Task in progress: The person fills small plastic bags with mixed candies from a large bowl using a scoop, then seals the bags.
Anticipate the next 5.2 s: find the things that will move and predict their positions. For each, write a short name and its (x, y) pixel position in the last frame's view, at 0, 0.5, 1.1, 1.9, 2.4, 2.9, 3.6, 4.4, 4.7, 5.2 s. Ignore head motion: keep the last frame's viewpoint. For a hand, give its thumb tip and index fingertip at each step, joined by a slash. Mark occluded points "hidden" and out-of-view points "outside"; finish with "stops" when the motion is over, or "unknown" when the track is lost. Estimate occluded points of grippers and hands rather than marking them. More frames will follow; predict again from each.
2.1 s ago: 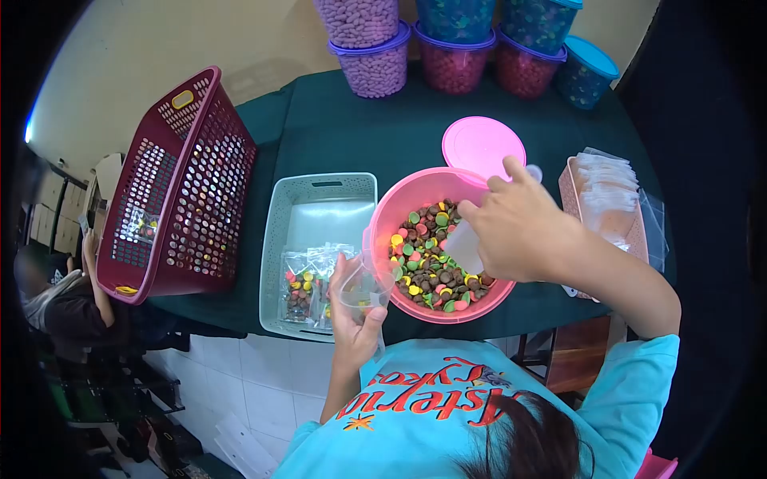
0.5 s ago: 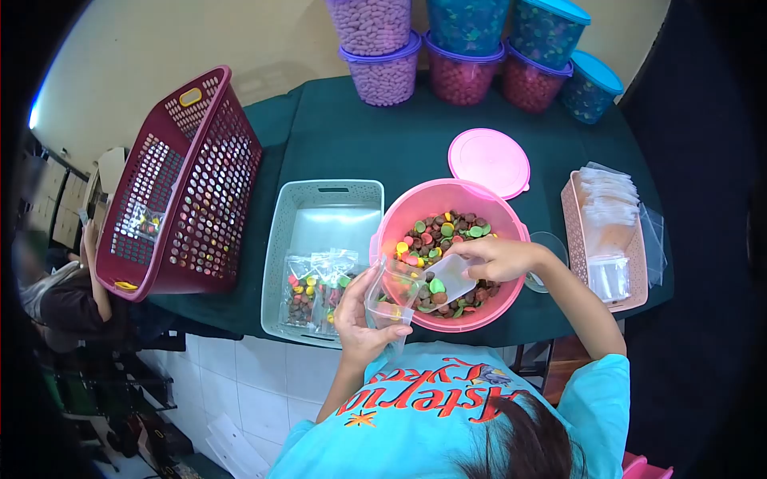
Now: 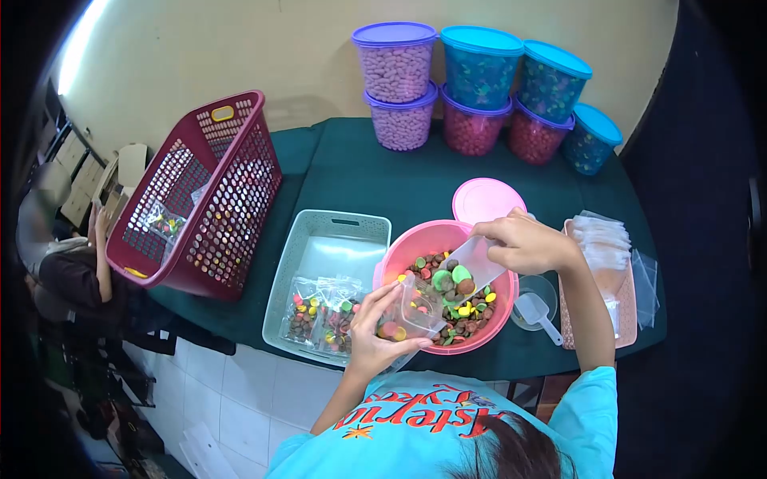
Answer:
translucent plastic scoop: (472, 263) (440, 273) (458, 287) (449, 284) stops
clear zip bag for candies: (407, 319) (415, 321) (404, 312) (444, 313) (429, 333) (449, 323) (447, 329) (439, 339) (439, 340) (435, 353)
left hand: (430, 343)/(398, 288) (443, 338)/(408, 288) (429, 329)/(388, 273) (411, 303)/(416, 310) (386, 304)/(392, 308) (431, 293)/(431, 295) (440, 289)/(443, 288) (448, 306)/(446, 300) (442, 304)/(445, 302) (431, 326)/(431, 320)
right hand: (494, 256)/(475, 241) (457, 265)/(463, 261) (476, 280)/(471, 264) (472, 308)/(463, 316) (457, 316)/(450, 325) (481, 286)/(473, 292) (475, 288)/(470, 295) (454, 303)/(454, 303) (450, 299)/(452, 295) (459, 332)/(466, 329)

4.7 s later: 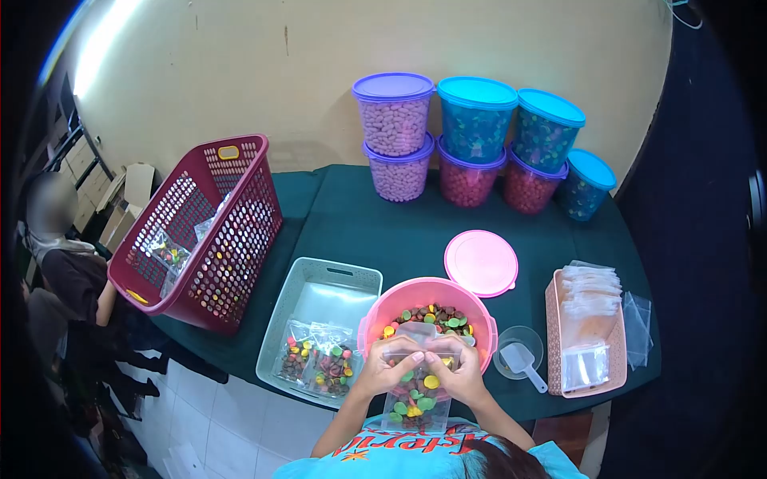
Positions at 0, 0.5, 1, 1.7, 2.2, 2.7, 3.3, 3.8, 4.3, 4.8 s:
clear zip bag for candies: (417, 389) (413, 401) (449, 413) (446, 391) (340, 387) (304, 352) (303, 347) (299, 356) stops
left hand: (421, 358)/(424, 356) (410, 378)/(409, 372) (433, 401)/(430, 403) (367, 414)/(375, 405) (307, 414)/(317, 385) (290, 350)/(288, 330) (302, 364)/(280, 335) (397, 428)/(396, 408) outside outside/(555, 446)
right hand: (428, 354)/(431, 351) (435, 384)/(441, 382) (480, 392)/(487, 395) (448, 423)/(445, 402) (331, 406)/(330, 381) (309, 370)/(328, 344) (302, 396)/(311, 368) (417, 452)/(424, 437) (487, 476)/(490, 467) (527, 449)/(523, 441)

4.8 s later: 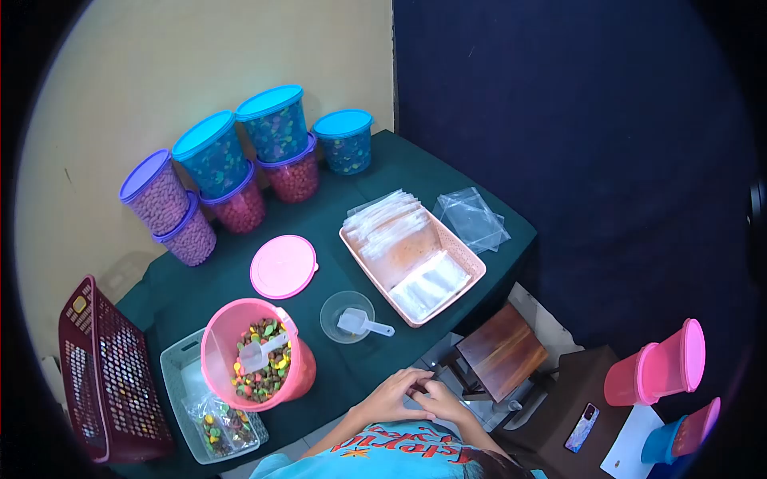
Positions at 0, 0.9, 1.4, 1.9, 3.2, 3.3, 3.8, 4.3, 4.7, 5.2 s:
clear zip bag for candies: hidden (427, 285) (426, 288) (426, 282) (242, 400) (239, 395) (263, 392) (252, 397) (247, 397) (239, 390)
left hand: (431, 417)/(431, 374) (435, 332)/(421, 313) (432, 324)/(412, 314) (384, 343)/(367, 328) (195, 381)/(222, 346) (194, 383)/(221, 346) (232, 399)/(247, 364) (250, 401)/(243, 351) (240, 423)/(243, 359) (212, 408)/(205, 398)
right hand: (410, 391)/(407, 385) (432, 308)/(411, 280) (424, 289)/(415, 270) (430, 251)/(426, 253) (239, 379)/(213, 348) (240, 380)/(216, 353) (257, 378)/(248, 369) (257, 378)/(248, 374) (254, 392)/(247, 392) (267, 381)/(266, 382)

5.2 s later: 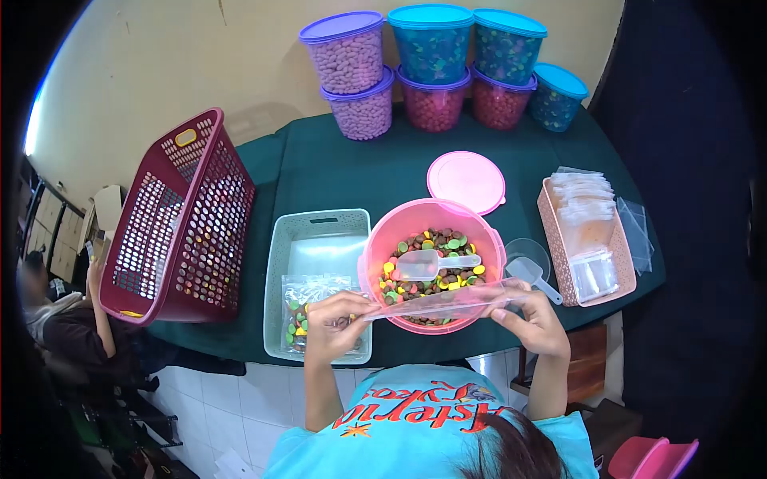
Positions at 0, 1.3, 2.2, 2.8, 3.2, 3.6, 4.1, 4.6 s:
translucent plastic scoop: (431, 265) (424, 265) (425, 259) (430, 253) (430, 253) (421, 265) (411, 237) (400, 258)
clear zip bag for candies: (434, 309) (383, 339) (381, 326) (390, 329) (384, 328) (381, 341) (376, 337) (367, 323)
left hand: (371, 317)/(373, 304) (385, 360)/(379, 306) (375, 362)/(391, 291) (390, 370)/(407, 293) (394, 360)/(392, 299) (388, 377)/(366, 304) (378, 372)/(367, 301) (359, 333)/(371, 276)
right hand: (494, 314)/(487, 313) (443, 272)/(433, 249) (444, 275)/(430, 254) (416, 351)/(413, 340) (431, 319)/(427, 297) (440, 273)/(450, 259) (432, 239)/(425, 228) (420, 246)/(410, 244)

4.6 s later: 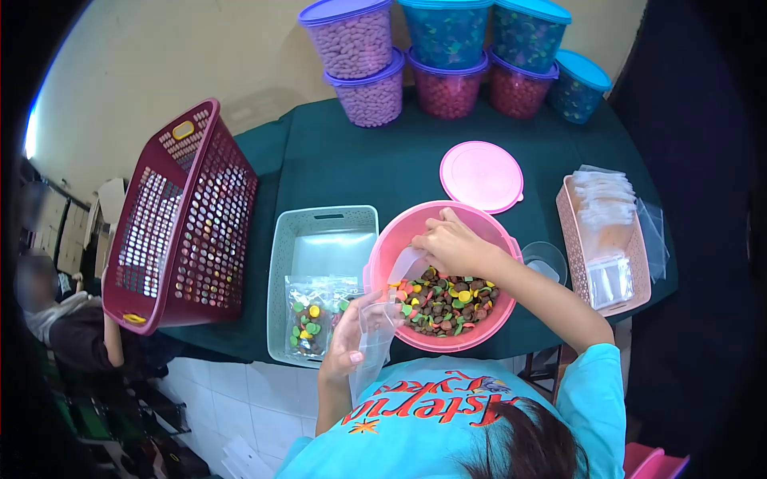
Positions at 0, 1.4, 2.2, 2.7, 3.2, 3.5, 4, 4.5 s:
translucent plastic scoop: (410, 266) (440, 280) (457, 272) (451, 279) (446, 273) (448, 253) (413, 250) (425, 269)
clear zip bag for candies: (373, 345) (396, 343) (428, 313) (418, 324) (408, 334) (354, 382) (370, 342) (367, 332)
left hand: (365, 359)/(378, 290) (413, 371)/(370, 316) (448, 335)/(423, 270) unknown
right hand: (432, 253)/(422, 251) (447, 255)/(452, 259) (479, 266)/(489, 247) (470, 275)/(481, 248) (469, 239)/(473, 229) (464, 230)/(465, 225) (435, 248)/(428, 238) (439, 263)/(434, 252)

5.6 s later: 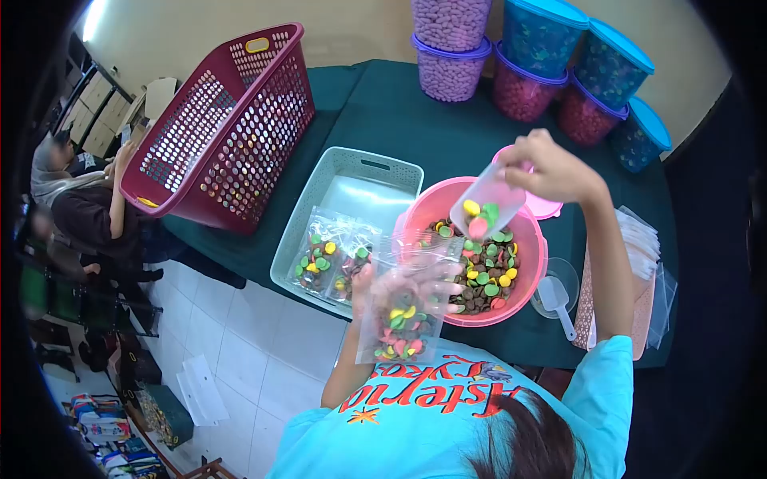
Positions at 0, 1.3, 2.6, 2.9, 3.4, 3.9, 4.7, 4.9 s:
translucent plastic scoop: (490, 201) (473, 250) stops
clear zip bag for candies: (405, 305) (443, 280) (467, 297) (470, 304) (465, 307) (445, 328) (347, 343) (333, 301)
left hand: (351, 259)/(440, 257) (399, 222)/(471, 237) (458, 268)/(460, 266) (465, 282)/(477, 273) (472, 288)/(476, 283) (427, 314)/(432, 307) (300, 330)/(322, 316) (285, 307)/(290, 278)
right hand: (504, 173)/(506, 173) (518, 241)/(512, 225) (487, 276)/(485, 270) (484, 292)/(494, 282) (479, 291)/(488, 282) (478, 314)/(485, 310) (368, 364)/(361, 342) (348, 318)/(354, 283)

